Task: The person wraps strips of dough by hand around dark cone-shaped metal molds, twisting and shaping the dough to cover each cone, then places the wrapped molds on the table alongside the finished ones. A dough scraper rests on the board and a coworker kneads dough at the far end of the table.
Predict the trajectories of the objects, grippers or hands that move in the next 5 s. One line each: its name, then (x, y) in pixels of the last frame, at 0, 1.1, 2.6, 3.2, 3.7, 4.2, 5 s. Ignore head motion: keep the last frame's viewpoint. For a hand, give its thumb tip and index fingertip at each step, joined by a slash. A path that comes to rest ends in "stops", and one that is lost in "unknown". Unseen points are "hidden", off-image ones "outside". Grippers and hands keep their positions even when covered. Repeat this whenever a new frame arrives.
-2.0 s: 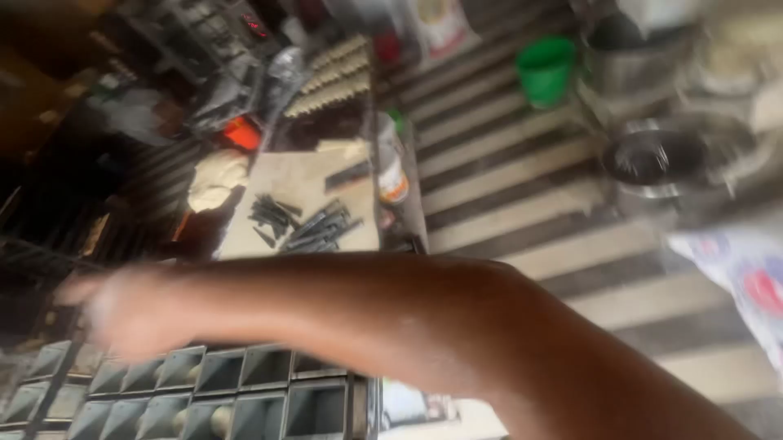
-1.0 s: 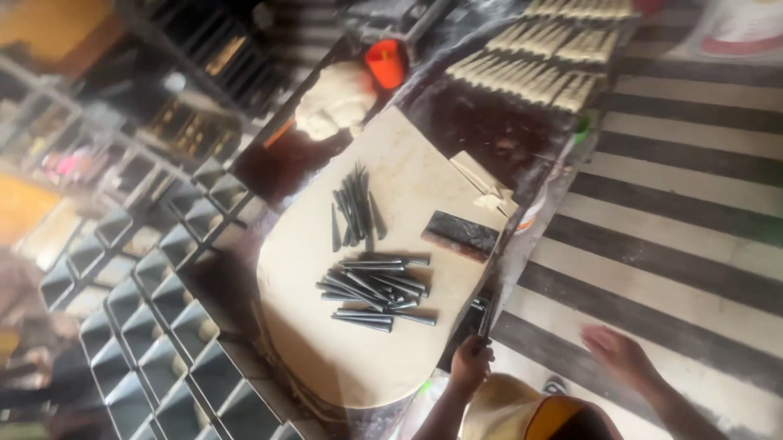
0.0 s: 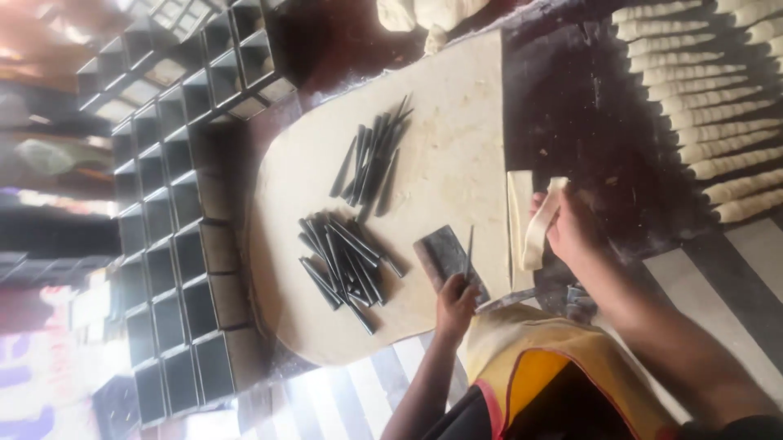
dark metal cone mold: (469, 259) (474, 265) (492, 277) (490, 278) (502, 277) (524, 289) (526, 284)
pale dough strip: (542, 220) (499, 263) (508, 264) (511, 262) (523, 266) (538, 284) (537, 278)
left hand: (474, 285)/(474, 280) (471, 289)/(473, 277) (466, 293)/(478, 289) (465, 288)/(475, 284) (466, 283)/(473, 279) (481, 299)/(489, 296) (491, 303)/(494, 298)
right hand: (560, 186)/(549, 188) (499, 250)/(490, 249) (502, 271)/(490, 270) (504, 271)/(498, 267) (509, 275)/(500, 263) (523, 294)/(513, 283) (515, 297)/(504, 289)

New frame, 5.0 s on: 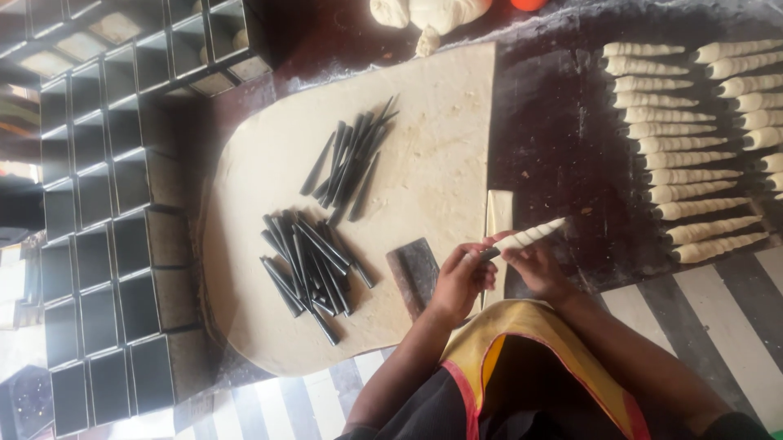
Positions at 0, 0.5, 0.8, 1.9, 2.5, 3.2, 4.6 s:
dark metal cone mold: (516, 241) (529, 234) (529, 238) (518, 225) (514, 215) (493, 211) (507, 120)
pale dough strip: (529, 236) (536, 231) (535, 236) (521, 224) (515, 214) (494, 209) (509, 119)
left hand: (476, 257)/(479, 252) (482, 253)/(482, 251) (477, 250)/(479, 249) (469, 246)/(469, 245) (466, 237)/(465, 234) (503, 230)/(494, 203) (497, 138)/(488, 126)
right hand: (504, 254)/(493, 244) (506, 254)/(498, 240) (503, 252)/(493, 239) (488, 249)/(479, 232) (482, 242)/(477, 222) (475, 237)/(478, 221) (499, 182)/(495, 170)

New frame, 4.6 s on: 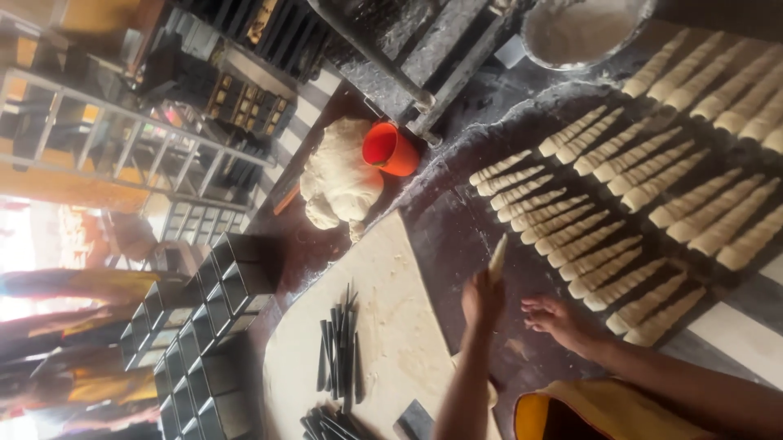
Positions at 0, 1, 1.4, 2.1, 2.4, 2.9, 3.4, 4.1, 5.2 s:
dark metal cone mold: (497, 262) (387, 250) stops
pale dough strip: (498, 259) (387, 250) stops
dark metal cone mold: (384, 426) (384, 426) (384, 426) (384, 426) outside outside outside (557, 329) (574, 288)
pale dough strip: (517, 378) (517, 378) (507, 410) (508, 431) outside outside outside (585, 315) (586, 272)
left hand: (500, 278)/(487, 271) (481, 291)/(473, 282) (446, 423)/(439, 417) outside outside outside outside (571, 344)/(590, 337) (585, 301)/(581, 295)
right hand: (529, 316)/(521, 302) (563, 329)/(557, 324) (557, 395)/(548, 381) (539, 373)/(529, 374) (530, 438)/(514, 432) (551, 426)/(538, 419) (561, 412)/(547, 413) (590, 244)/(578, 250) (597, 232)/(580, 238)

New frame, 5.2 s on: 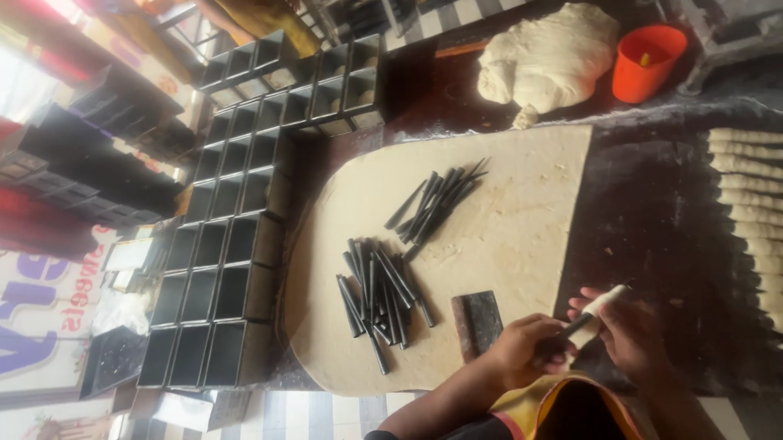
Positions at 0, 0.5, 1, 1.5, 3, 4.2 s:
dark metal cone mold: (585, 318) (572, 318) (554, 323) (543, 334) (535, 339) (559, 362)
pale dough strip: (592, 318) (577, 321) (564, 321) (560, 330) (542, 337) (563, 363)
left hand: (561, 329)/(559, 324) (544, 331)/(542, 330) (528, 338)/(528, 336) (500, 336)/(507, 337) (488, 344)/(488, 341) (496, 345)/(496, 341)
right hand: (606, 306)/(587, 297) (585, 314)/(563, 303) (561, 328)/(544, 319) (542, 341)/(536, 326) (512, 355)/(507, 337) (510, 362)/(514, 336)

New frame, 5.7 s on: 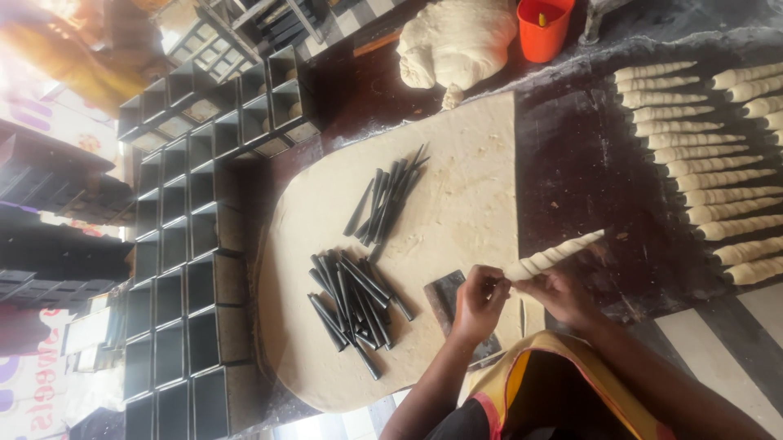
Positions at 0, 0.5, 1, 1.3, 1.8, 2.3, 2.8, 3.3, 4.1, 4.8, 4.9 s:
dark metal cone mold: (551, 257) (515, 231) (502, 265) (511, 274) (472, 275) (577, 171) stops
pale dough strip: (553, 255) (516, 229) (504, 263) (513, 271) (474, 272) (577, 171) stops
dark metal cone mold: (395, 301) (395, 301) (395, 301) (395, 301) (395, 301) (395, 301) (395, 301) (349, 330) (458, 284) (394, 210) (338, 185)
pale dough strip: hidden hidden hidden hidden hidden (434, 361) (496, 331) (512, 306) (502, 296) (484, 248) (466, 251)
left hand: (504, 282)/(497, 277) (514, 258)/(501, 251) (494, 274)/(485, 264) (509, 296)/(494, 276) (473, 294)/(465, 280) (422, 308)/(408, 291) (401, 356)/(402, 351) (399, 346)/(390, 337) (481, 296)/(475, 296) (426, 219)/(430, 218) (387, 212)/(392, 213)
right hand: (520, 284)/(513, 277) (515, 275)/(507, 265) (506, 295)/(502, 278) (513, 308)/(506, 302) (519, 311)/(515, 300) (519, 286)/(514, 281) (495, 318)/(491, 310) (530, 277)/(522, 277) (511, 293)/(501, 275) (536, 290)/(533, 294) (540, 289)/(537, 295)

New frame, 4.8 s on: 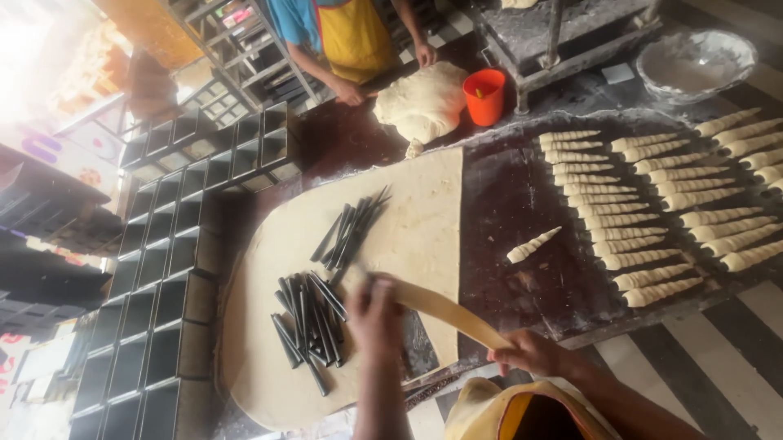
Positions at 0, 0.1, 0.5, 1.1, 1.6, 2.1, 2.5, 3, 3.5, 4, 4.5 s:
dark metal cone mold: (363, 274) (304, 244) (392, 295) (445, 266) (437, 260) (447, 265) (438, 270) (442, 261) (443, 263) (438, 256) (432, 266)
pale dough strip: (448, 312) (430, 315) (471, 302) (490, 328) (484, 323) (487, 305) (480, 310) (480, 306) (485, 306) (479, 298) (477, 307)
left hand: (392, 282)/(396, 281) (352, 273)/(357, 274) (405, 315)/(410, 322) (447, 340)/(449, 326) (455, 322)/(454, 312) (458, 313)/(466, 310) (453, 313)/(457, 304) (438, 305)/(445, 305) stops
right hand: (497, 355)/(494, 359) (501, 354)/(497, 360) (521, 273)/(509, 270) (485, 307)/(477, 304) (486, 290)/(476, 297) (494, 276)/(483, 277) (493, 279)/(480, 279) (486, 281)/(477, 278) (489, 279)/(481, 278) (483, 282)/(476, 277) (482, 288)/(475, 281)

